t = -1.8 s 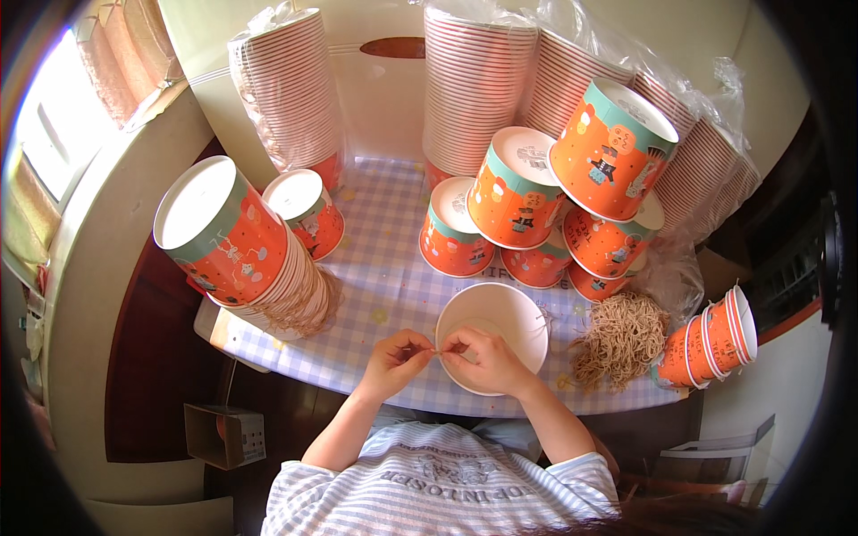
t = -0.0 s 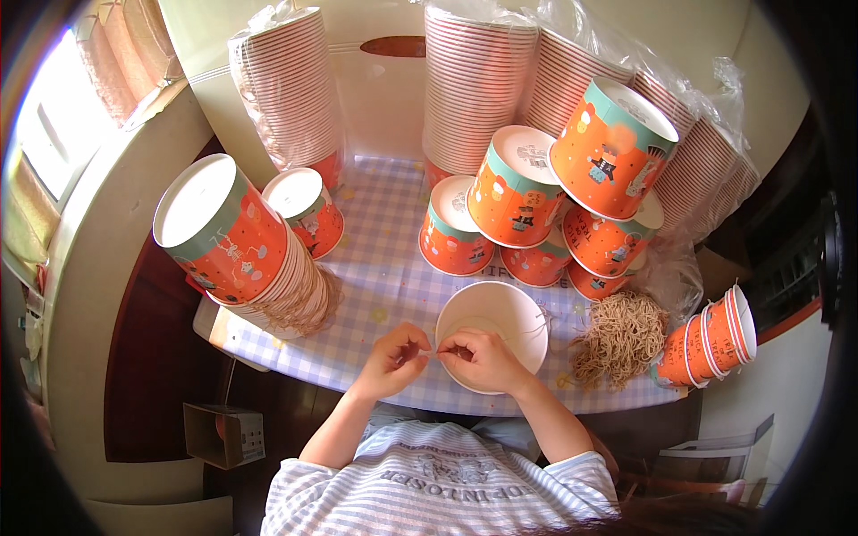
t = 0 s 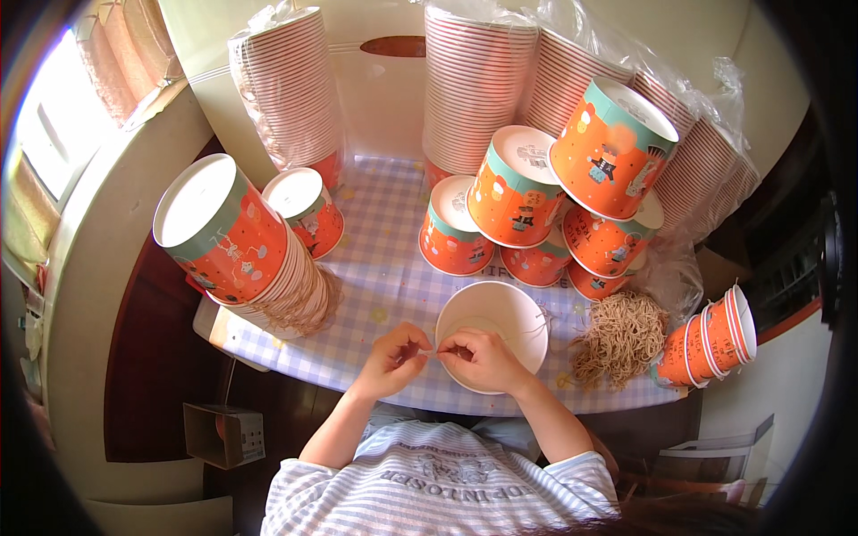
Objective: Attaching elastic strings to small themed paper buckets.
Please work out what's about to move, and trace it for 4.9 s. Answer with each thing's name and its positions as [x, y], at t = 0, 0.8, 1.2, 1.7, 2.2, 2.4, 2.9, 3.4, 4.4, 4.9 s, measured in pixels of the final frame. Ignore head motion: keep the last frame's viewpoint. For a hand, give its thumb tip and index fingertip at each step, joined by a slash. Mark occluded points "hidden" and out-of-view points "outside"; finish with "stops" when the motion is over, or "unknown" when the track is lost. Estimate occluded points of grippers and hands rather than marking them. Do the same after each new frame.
left hand: [425, 359]/[425, 350] [430, 353]/[423, 351] [440, 360]/[436, 349] [441, 355]/[437, 351] [443, 351]/[439, 349] [442, 352]/[438, 349] [435, 353]/[432, 344] [444, 354]/[444, 346] stops
right hand: [443, 357]/[441, 351] [443, 356]/[445, 348] [448, 348]/[444, 344] [451, 347]/[447, 340] [452, 353]/[450, 345] [454, 347]/[452, 341] stops

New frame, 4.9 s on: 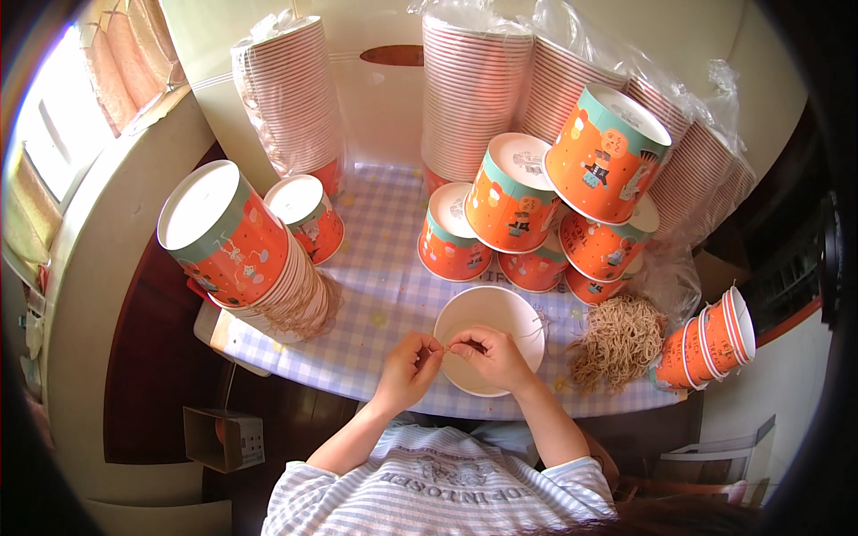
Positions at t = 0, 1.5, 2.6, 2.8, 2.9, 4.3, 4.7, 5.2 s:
left hand: [438, 354]/[438, 348] [443, 366]/[438, 362] [440, 361]/[440, 356] [439, 358]/[439, 355] [441, 358]/[441, 355] [425, 352]/[427, 350] [420, 349]/[425, 349] [416, 348]/[423, 350]
right hand: [453, 348]/[451, 343] [449, 350]/[449, 348] [453, 350]/[455, 347] [452, 350]/[454, 347] [454, 350]/[456, 348] [439, 357]/[436, 352] [436, 363]/[438, 361] [439, 361]/[444, 357]

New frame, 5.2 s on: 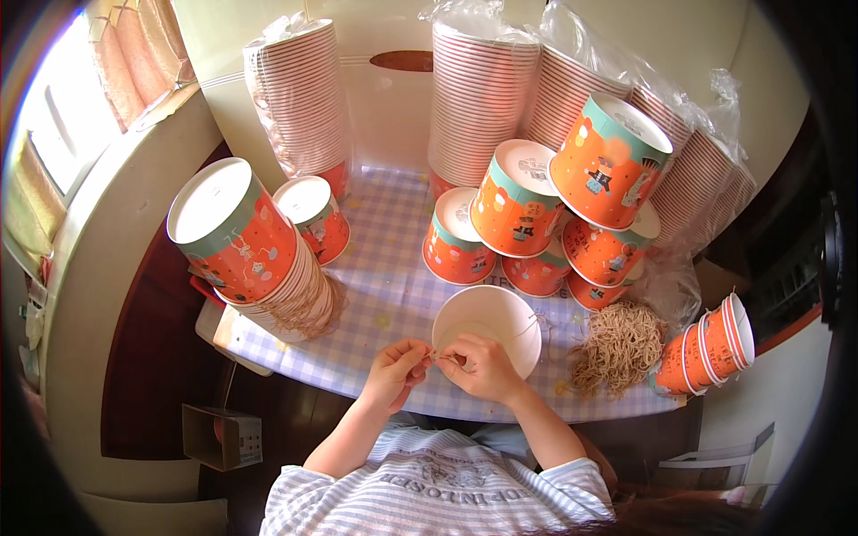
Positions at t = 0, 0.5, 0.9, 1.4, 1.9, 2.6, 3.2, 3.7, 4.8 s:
thin tan elastic string: [507, 342] [514, 330] [502, 380] [495, 388] [500, 382] stops
left hand: [420, 348]/[427, 350] [444, 362]/[439, 352] [418, 378]/[420, 370] [439, 389]/[444, 382] [442, 388]/[448, 383] [441, 392]/[443, 384] [443, 384]/[449, 383] stops
right hand: [442, 362]/[447, 358] [456, 349]/[456, 349] [442, 420]/[448, 419] [450, 413]/[449, 409] [459, 409]/[457, 406] [453, 385]/[456, 382] [453, 393]/[457, 391] [451, 399]/[455, 395] [449, 404]/[456, 399]

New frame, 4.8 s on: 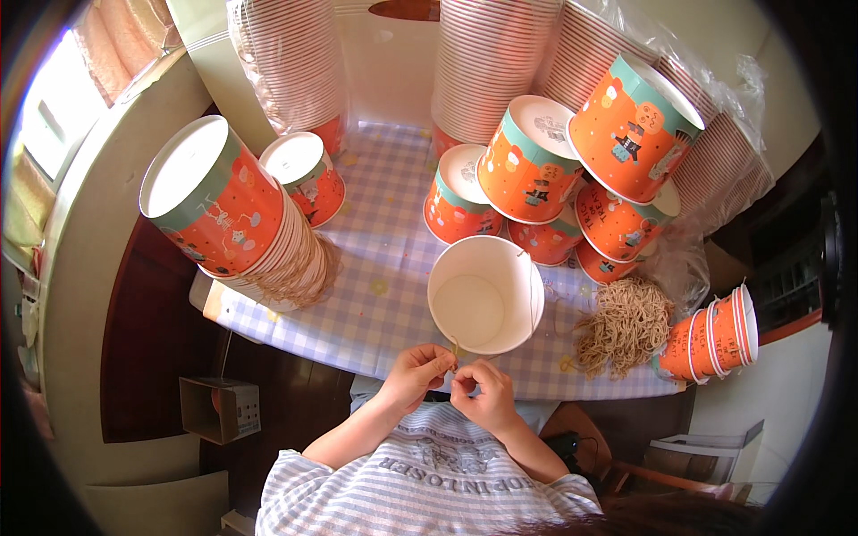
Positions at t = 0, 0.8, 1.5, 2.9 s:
orange paper bucket with white interior: [485, 295] [485, 293] [486, 292] [374, 367]
thin tan elastic string: [503, 354] [497, 358] [489, 356] [456, 269]
left hand: [447, 354]/[453, 359] [452, 369]/[451, 367] [448, 336]/[447, 337] [268, 305]/[273, 302]
right hand: [451, 382]/[459, 377] [456, 378]/[460, 379] [458, 384]/[454, 381] [448, 278]/[440, 282]

